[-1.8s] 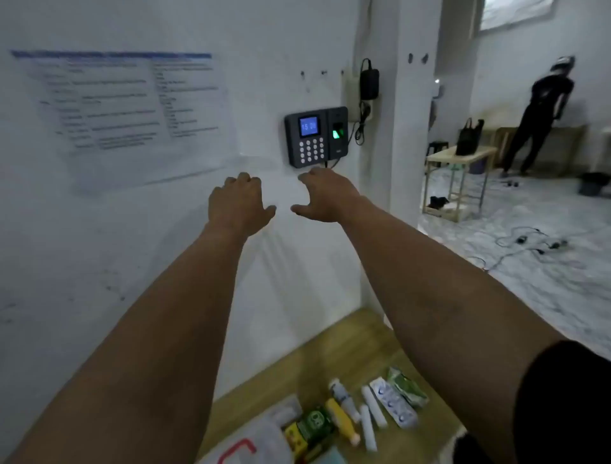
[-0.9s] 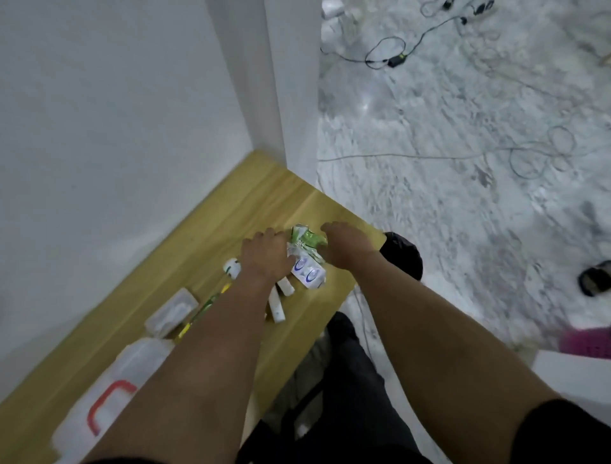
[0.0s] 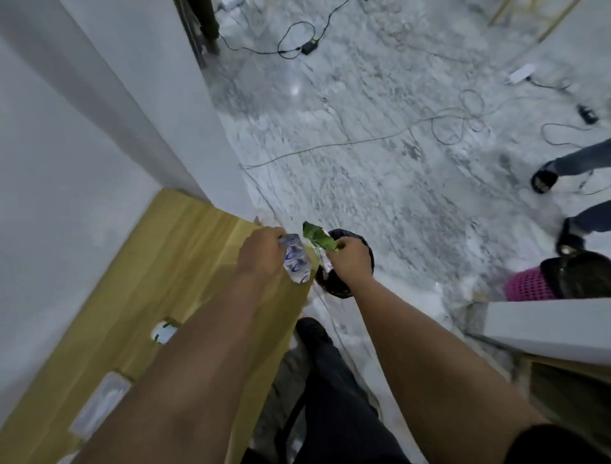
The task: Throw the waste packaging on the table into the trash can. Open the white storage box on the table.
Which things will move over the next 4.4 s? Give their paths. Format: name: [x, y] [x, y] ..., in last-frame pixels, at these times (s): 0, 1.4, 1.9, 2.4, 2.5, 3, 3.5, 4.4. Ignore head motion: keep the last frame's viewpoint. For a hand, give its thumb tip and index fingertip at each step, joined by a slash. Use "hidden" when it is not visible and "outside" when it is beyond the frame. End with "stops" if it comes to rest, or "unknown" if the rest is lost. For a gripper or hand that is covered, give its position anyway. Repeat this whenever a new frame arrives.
left hand: [275, 246]/[279, 250] [196, 227]/[188, 214] outside outside outside outside outside outside
right hand: [332, 254]/[333, 259] [237, 223]/[247, 200] outside outside outside outside outside outside

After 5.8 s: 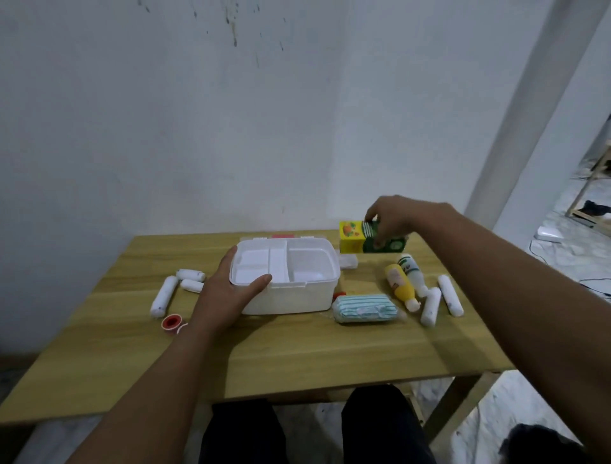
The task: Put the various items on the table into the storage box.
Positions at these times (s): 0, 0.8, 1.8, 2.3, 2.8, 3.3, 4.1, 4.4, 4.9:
green and yellow carton: [370, 237] [301, 259] [297, 270] stops
small clear plastic case: [347, 261] hidden hidden [346, 260] [350, 235] [309, 262] hidden hidden hidden
right hand: [374, 249]/[367, 219] [301, 260]/[295, 241] [319, 231]/[305, 231] [348, 275]/[339, 255] [364, 249]/[360, 229] [320, 266]/[307, 249] [274, 255]/[275, 242] [275, 255]/[275, 240] [322, 234]/[311, 232]

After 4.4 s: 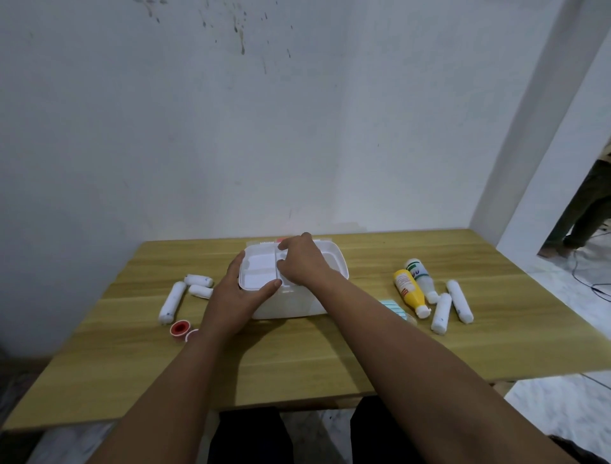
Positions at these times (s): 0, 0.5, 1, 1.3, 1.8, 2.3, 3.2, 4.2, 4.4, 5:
pack of blue face masks: [394, 309] [394, 309] [384, 334] [363, 267] [308, 281] hidden hidden hidden hidden hidden
small red-capped bottle: [350, 300] [350, 300] [350, 300] [350, 300] [350, 300] [356, 290] [367, 269] [329, 278] [320, 280] [320, 280]
yellow bottle with white cap: [411, 292] [411, 292] [411, 292] [411, 292] [411, 292] [411, 292] [411, 292] [411, 292] [408, 289] [401, 280]
right hand: [283, 261]/[282, 246] [330, 240]/[319, 238] [389, 327]/[376, 303] [360, 260]/[348, 233] [310, 279]/[302, 261] [294, 265]/[291, 274] [363, 274]/[371, 275] [312, 282]/[318, 276] [333, 251]/[334, 250] [415, 300]/[408, 291]

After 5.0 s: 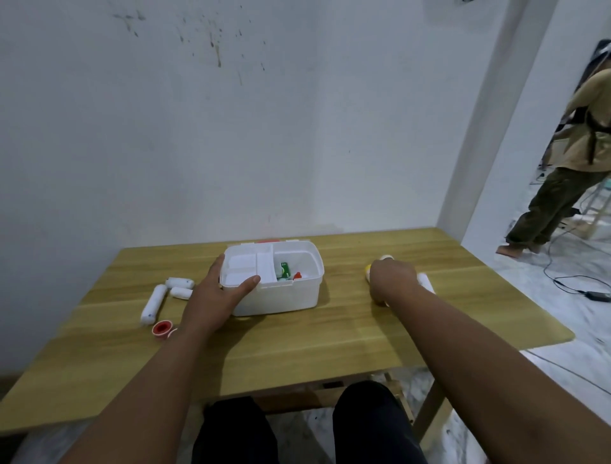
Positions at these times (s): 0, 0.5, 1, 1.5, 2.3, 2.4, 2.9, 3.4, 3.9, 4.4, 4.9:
yellow bottle with white cap: [370, 272] [350, 254] [302, 253] [297, 254] stops
white bottle with green label: [387, 258] [387, 258] [387, 258] [387, 258] [363, 263] [354, 258] [316, 231] [306, 261] stops
pair of long white bandage rolls: [425, 283] [425, 283] [425, 283] [425, 283] [425, 283] [425, 283] [425, 283] [425, 283] [425, 283] [417, 304] [380, 280]
left hand: [257, 277]/[222, 251] [256, 277]/[224, 250] [257, 278]/[224, 251] [255, 277]/[225, 251] [255, 276]/[226, 251] [255, 276]/[226, 250] [256, 275]/[227, 250] [255, 276]/[225, 252] [258, 274]/[229, 252] stops
right hand: [386, 291]/[380, 284] [351, 236]/[353, 228] [305, 233]/[303, 224] [291, 242]/[292, 233] [376, 266]/[379, 265] [364, 257]/[373, 252] [319, 219]/[318, 206] [308, 247]/[306, 239] [354, 231]/[360, 231] [404, 305]/[417, 299] [387, 289]/[380, 286]

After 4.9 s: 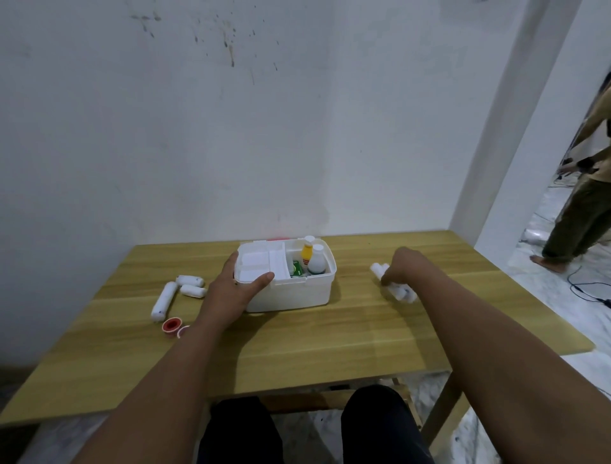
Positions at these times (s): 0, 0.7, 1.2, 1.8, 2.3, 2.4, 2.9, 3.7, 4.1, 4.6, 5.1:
pair of long white bandage rolls: [393, 283] [323, 247] [310, 260] [301, 251] [295, 244] [304, 243] [319, 258] [318, 269] stops
left hand: [271, 273]/[242, 249] [271, 273]/[242, 249] [272, 273]/[246, 249] [271, 273]/[244, 248] [271, 273]/[243, 249] [272, 273]/[242, 249] [272, 273]/[245, 250] [271, 272]/[245, 250] [272, 273]/[246, 248] [269, 272]/[249, 246] [187, 287]/[192, 268]
right hand: [398, 292]/[390, 289] [317, 253]/[321, 226] [309, 259]/[314, 246] [291, 247]/[285, 234] [295, 244]/[289, 235] [302, 244]/[301, 236] [313, 262]/[320, 261] [318, 270]/[321, 261] [297, 268]/[322, 231] [306, 283]/[321, 240] [304, 285]/[322, 238]

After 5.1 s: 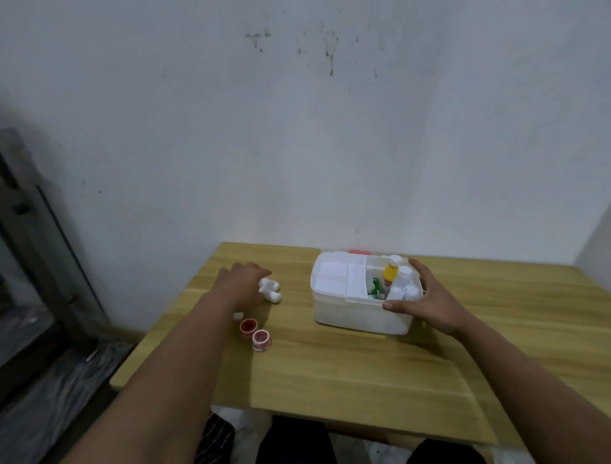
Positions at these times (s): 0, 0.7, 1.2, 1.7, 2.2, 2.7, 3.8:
pair of short white bandage rolls: [270, 290] [274, 291] [281, 270] [337, 263] [333, 267] stops
long white bandage roll: [239, 314] [239, 314] [239, 314] [239, 314] [239, 314] [259, 282] [356, 277]
left hand: [265, 290]/[271, 271] [278, 292]/[278, 283] [283, 279]/[283, 264] [333, 268]/[330, 260] [271, 258]/[270, 250] [257, 286]/[249, 280] [286, 266]/[286, 263]

